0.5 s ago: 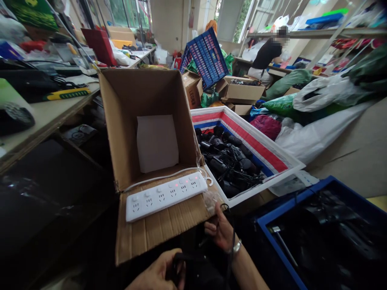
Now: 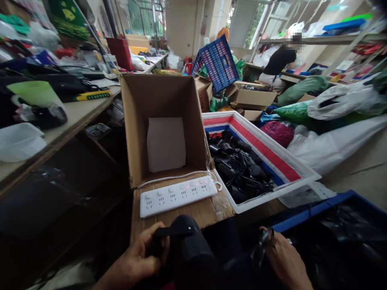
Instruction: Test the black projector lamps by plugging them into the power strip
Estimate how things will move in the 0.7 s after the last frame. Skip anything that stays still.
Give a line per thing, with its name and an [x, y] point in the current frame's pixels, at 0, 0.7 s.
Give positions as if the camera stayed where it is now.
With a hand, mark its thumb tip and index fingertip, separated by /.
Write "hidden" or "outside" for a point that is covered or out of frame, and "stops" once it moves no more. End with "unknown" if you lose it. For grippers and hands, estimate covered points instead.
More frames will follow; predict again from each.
black projector lamp: [190, 246] [160, 215]
left hand: [162, 269]/[162, 253] [128, 209]/[128, 219]
right hand: [263, 232]/[258, 235] [191, 184]/[192, 185]

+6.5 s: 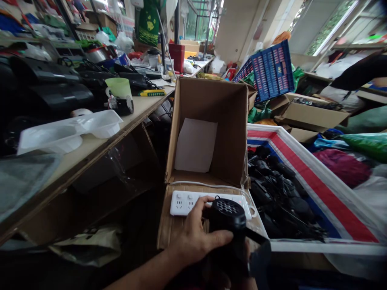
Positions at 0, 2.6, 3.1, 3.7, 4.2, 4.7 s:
black projector lamp: [227, 226] [244, 284] outside outside outside [229, 280]
left hand: [231, 238]/[216, 200] outside/[245, 251] outside/[252, 267] outside/[255, 272] [242, 272]/[246, 272] [219, 236]/[239, 253]
right hand: [243, 246]/[221, 267] outside unknown

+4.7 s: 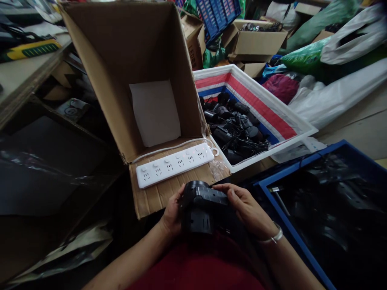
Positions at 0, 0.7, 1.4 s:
black projector lamp: [198, 209] [207, 206] [211, 207]
left hand: [188, 183]/[205, 188] [198, 195]/[201, 184] [207, 218]/[204, 186]
right hand: [225, 188]/[213, 189] [233, 190]/[220, 189] [236, 206]/[223, 187]

